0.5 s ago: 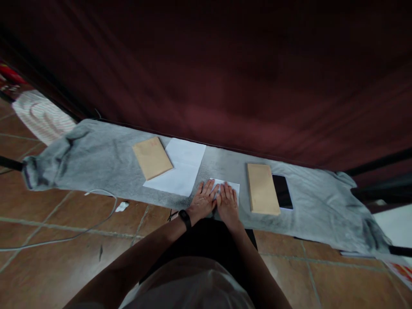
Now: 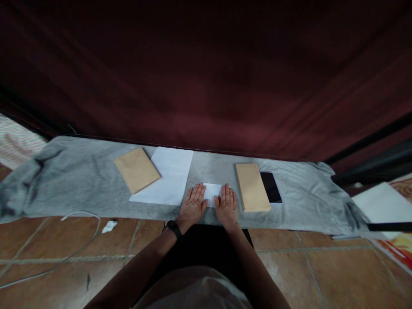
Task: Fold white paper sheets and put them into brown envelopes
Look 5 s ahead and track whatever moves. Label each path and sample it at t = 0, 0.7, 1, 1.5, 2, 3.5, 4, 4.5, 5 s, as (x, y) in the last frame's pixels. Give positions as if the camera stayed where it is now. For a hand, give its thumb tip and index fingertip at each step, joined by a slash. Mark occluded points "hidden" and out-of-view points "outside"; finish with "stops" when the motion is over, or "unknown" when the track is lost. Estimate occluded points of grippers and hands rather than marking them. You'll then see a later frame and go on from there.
left hand: (206, 201)/(206, 188) (203, 191)/(205, 183) (201, 190)/(205, 183) (203, 191)/(204, 192) (207, 196)/(201, 196) (206, 191)/(200, 194) (200, 192)/(198, 189) (218, 200)/(218, 189) (217, 203)/(217, 190)
right hand: (217, 198)/(224, 187) (217, 198)/(224, 187) (216, 198)/(224, 187) (219, 200)/(224, 188) (221, 197)/(219, 192) (230, 190)/(233, 182) (218, 200)/(221, 189) (223, 200)/(221, 189) (223, 193)/(221, 184)

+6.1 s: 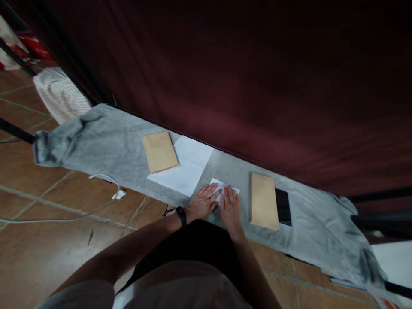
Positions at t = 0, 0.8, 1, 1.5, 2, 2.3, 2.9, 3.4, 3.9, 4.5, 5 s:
folded white paper sheet: (223, 191) (224, 193) (224, 192) (223, 192) (225, 196) (227, 195) (227, 194) (227, 192) (227, 196) (228, 196) (229, 185)
left hand: (216, 203)/(222, 192) (224, 203)/(226, 189) (222, 202)/(223, 187) (221, 203)/(223, 188) (222, 202)/(224, 187) (221, 199)/(222, 184) (212, 204)/(223, 197) (229, 206)/(230, 193) (221, 200)/(220, 186) (222, 205)/(225, 192) (210, 193)/(205, 180)
right hand: (224, 200)/(225, 189) (228, 206)/(231, 193) (228, 206)/(233, 194) (225, 203)/(226, 192) (230, 194)/(228, 185) (233, 189)/(230, 188) (230, 210)/(225, 205) (230, 209)/(230, 195) (231, 208)/(237, 197) (235, 198)/(233, 189) (238, 189)/(236, 189)

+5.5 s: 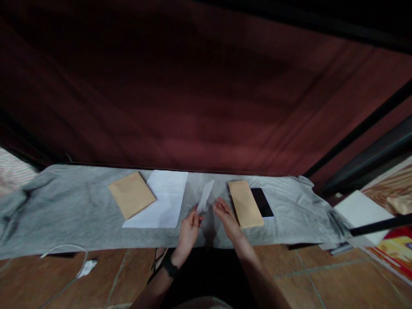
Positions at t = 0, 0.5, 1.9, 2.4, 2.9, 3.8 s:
folded white paper sheet: (205, 197) (215, 205) (210, 217) (209, 218) (215, 212) (215, 212)
brown envelope: (132, 195) (132, 195) (129, 196) (141, 205) (176, 205) (186, 218)
left hand: (200, 213)/(202, 208) (198, 217)/(196, 205) (129, 208)/(116, 209) (146, 213)/(137, 217) (184, 219)/(178, 219) (192, 237)/(196, 203)
right hand: (215, 207)/(215, 201) (219, 208)/(221, 205) (220, 217)/(223, 206) (220, 217)/(219, 207) (193, 213)/(193, 209) (204, 216)/(203, 209)

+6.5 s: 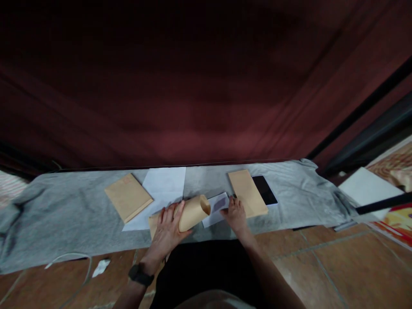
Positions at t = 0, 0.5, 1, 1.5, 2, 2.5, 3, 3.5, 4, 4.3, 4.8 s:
folded white paper sheet: (216, 209) (219, 204) (219, 202) (222, 201) (224, 200) (224, 198) (226, 198) hidden hidden hidden hidden
brown envelope: (180, 217) (179, 218) (177, 217) (179, 213) (183, 211) (196, 207) (199, 206) (201, 205) (205, 195) (206, 196) (211, 194)
left hand: (189, 226)/(183, 203) (186, 227)/(182, 203) (186, 224)/(183, 201) (188, 221)/(184, 199) (193, 220)/(188, 198) (203, 217)/(200, 196) (205, 218)/(202, 196) (206, 219)/(202, 196) (205, 217)/(203, 213) (218, 216)/(213, 216) (212, 211)/(208, 208)
right hand: (223, 208)/(228, 198) (230, 204)/(229, 201) (231, 202)/(229, 202) (232, 200)/(229, 201) (232, 201)/(232, 204) (223, 204)/(218, 201) (222, 206)/(224, 193) (220, 204)/(219, 205) (222, 202)/(221, 201) (220, 206)/(221, 202) (221, 211)/(220, 209)

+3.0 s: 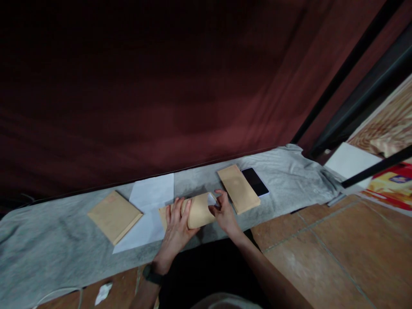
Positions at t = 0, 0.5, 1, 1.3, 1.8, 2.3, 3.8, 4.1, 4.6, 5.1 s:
brown envelope: (188, 213) (190, 211) (193, 200) (195, 200) (200, 197) (201, 198) (200, 201) stops
left hand: (197, 223)/(190, 202) (199, 224)/(189, 202) (196, 222)/(195, 219) (209, 219)/(204, 220) (203, 215)/(200, 212) (204, 215)/(200, 211) (207, 190)/(206, 180) (209, 193)/(209, 182) (210, 215)/(212, 202) (213, 240)/(216, 224)
right hand: (212, 208)/(212, 195) (210, 207)/(210, 207) (211, 204)/(210, 202) (210, 208)/(211, 204) (212, 213)/(212, 211) (211, 213)/(208, 210) (211, 220)/(205, 212) (211, 221)/(206, 212) (216, 217)/(209, 214) (201, 212)/(194, 205)

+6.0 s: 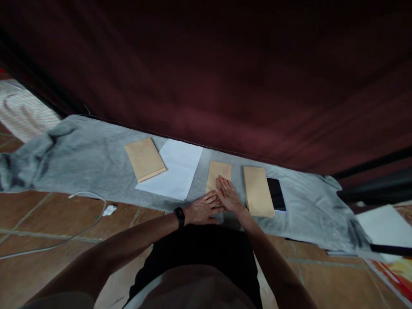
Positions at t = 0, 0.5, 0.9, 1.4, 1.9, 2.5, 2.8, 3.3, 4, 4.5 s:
left hand: (219, 224)/(227, 210) (218, 224)/(223, 211) (217, 225)/(227, 209) (217, 225)/(226, 209) (216, 225)/(226, 209) (216, 226)/(227, 209) (214, 226)/(222, 209) (222, 210)/(226, 200) (228, 186)/(232, 178) (226, 194)/(229, 183)
right hand: (218, 191)/(216, 180) (219, 201)/(218, 189) (223, 186)/(223, 176) (224, 190)/(224, 179) (224, 210)/(224, 196) (222, 222)/(225, 205) (224, 224)/(224, 209) (225, 222)/(224, 209) stops

